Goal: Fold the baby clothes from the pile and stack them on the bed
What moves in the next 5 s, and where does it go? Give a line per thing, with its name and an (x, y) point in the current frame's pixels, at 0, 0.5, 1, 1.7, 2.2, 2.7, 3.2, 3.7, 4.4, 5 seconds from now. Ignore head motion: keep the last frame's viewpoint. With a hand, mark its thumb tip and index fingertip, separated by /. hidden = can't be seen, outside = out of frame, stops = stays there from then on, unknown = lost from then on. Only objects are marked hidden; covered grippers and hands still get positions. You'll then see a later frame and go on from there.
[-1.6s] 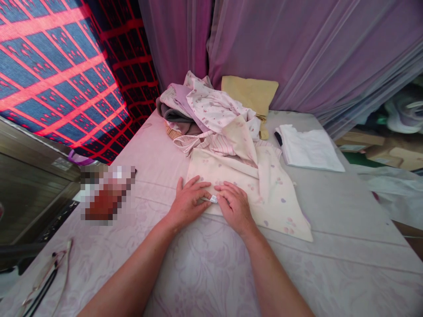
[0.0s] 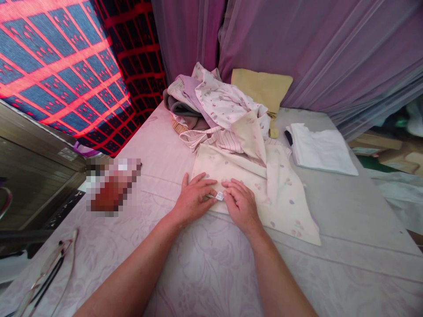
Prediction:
left hand: (215, 200)/(217, 199) (215, 199)/(217, 198) (215, 199)/(216, 198) (209, 195)/(216, 188) (201, 187)/(209, 185) (195, 184)/(205, 183) (197, 183)/(196, 181) (195, 181)/(200, 174) (214, 195)/(216, 179) (215, 195)/(216, 178)
right hand: (226, 193)/(221, 195) (226, 194)/(222, 198) (226, 193)/(221, 197) (226, 193)/(221, 195) (232, 190)/(226, 188) (224, 194)/(219, 191) (225, 194)/(219, 191) (225, 193)/(219, 191) (229, 192)/(222, 190) (299, 183)/(302, 175)

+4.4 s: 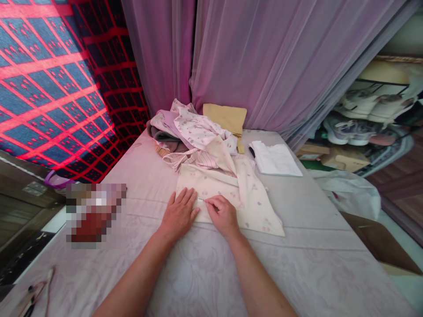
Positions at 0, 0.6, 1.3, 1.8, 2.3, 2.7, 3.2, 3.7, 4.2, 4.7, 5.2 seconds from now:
left hand: (197, 208)/(198, 194) (198, 208)/(198, 193) (198, 208)/(198, 193) (199, 209)/(196, 190) (199, 206)/(204, 197) (199, 206)/(202, 203) (194, 216)/(198, 212) (192, 217)/(194, 215) (219, 215)/(220, 201) (220, 217)/(223, 202) (215, 213)/(215, 197)
right hand: (209, 203)/(204, 202) (263, 188)/(265, 181) (254, 176)/(254, 166) (233, 216)/(226, 214) (261, 227)/(253, 215) (273, 225)/(263, 221) (274, 226)/(263, 223) (278, 220)/(271, 218) (270, 218)/(278, 217) (271, 215)/(271, 205) (233, 214)/(233, 197)

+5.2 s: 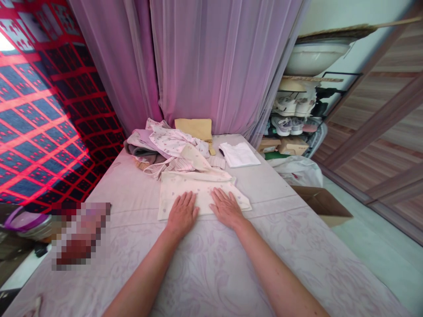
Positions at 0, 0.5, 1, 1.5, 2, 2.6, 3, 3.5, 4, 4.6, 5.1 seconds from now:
cream baby shirt with small pastel prints: (200, 192) (200, 192) (202, 192) (202, 191) (202, 191) (203, 191) (203, 192) (203, 192) (205, 196) (205, 200) (200, 200)
left hand: (197, 208)/(196, 195) (192, 208)/(192, 195) (195, 206)/(193, 195) (202, 210)/(199, 197) (199, 210)/(194, 198) (201, 212)/(194, 198) (202, 212)/(195, 198) (171, 220)/(169, 216) (165, 219)/(166, 219) (164, 191)/(168, 188) (170, 186)/(170, 177)
right hand: (212, 205)/(211, 192) (200, 211)/(197, 198) (228, 208)/(224, 196) (246, 200)/(243, 192) (241, 204)/(236, 196) (241, 204)/(247, 201) (241, 205)/(246, 200) (241, 204)/(248, 204) (245, 208)/(251, 215) (236, 183)/(234, 181) (208, 161)/(207, 159)

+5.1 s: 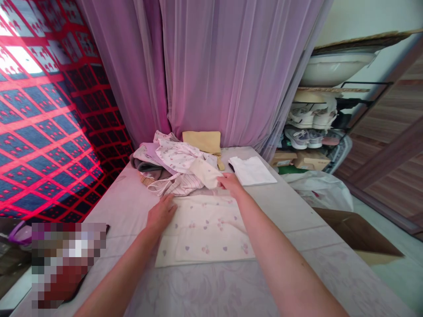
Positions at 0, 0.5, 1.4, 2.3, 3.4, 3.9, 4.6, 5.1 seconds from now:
left hand: (175, 205)/(175, 195) (177, 205)/(178, 206) (218, 211)/(216, 201) (182, 213)/(181, 199) stops
right hand: (217, 178)/(216, 176) (229, 181)/(230, 170) (234, 212)/(232, 201) (231, 214)/(230, 201) (251, 208)/(252, 201) (248, 202)/(248, 204) (235, 211)/(234, 200) (258, 209)/(253, 204)

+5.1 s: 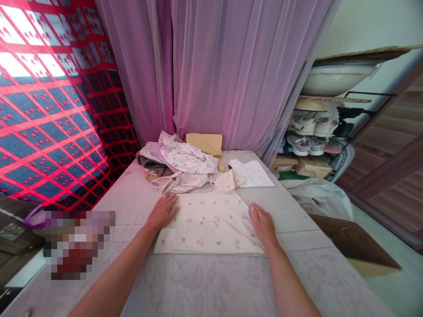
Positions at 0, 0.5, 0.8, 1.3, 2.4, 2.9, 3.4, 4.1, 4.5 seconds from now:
left hand: (177, 207)/(178, 197) (167, 202)/(168, 197) (159, 204)/(162, 203) (151, 205)/(155, 204) (163, 228)/(164, 221) (162, 238)/(161, 226) (161, 239)/(161, 226) (161, 240)/(167, 225) (162, 237)/(167, 227)
right hand: (252, 209)/(249, 205) (265, 208)/(259, 205) (275, 210)/(269, 209) (281, 213)/(276, 211) (280, 231)/(276, 228) (277, 236)/(273, 233) (275, 238)/(270, 233) (265, 240)/(261, 236) (263, 240)/(259, 237)

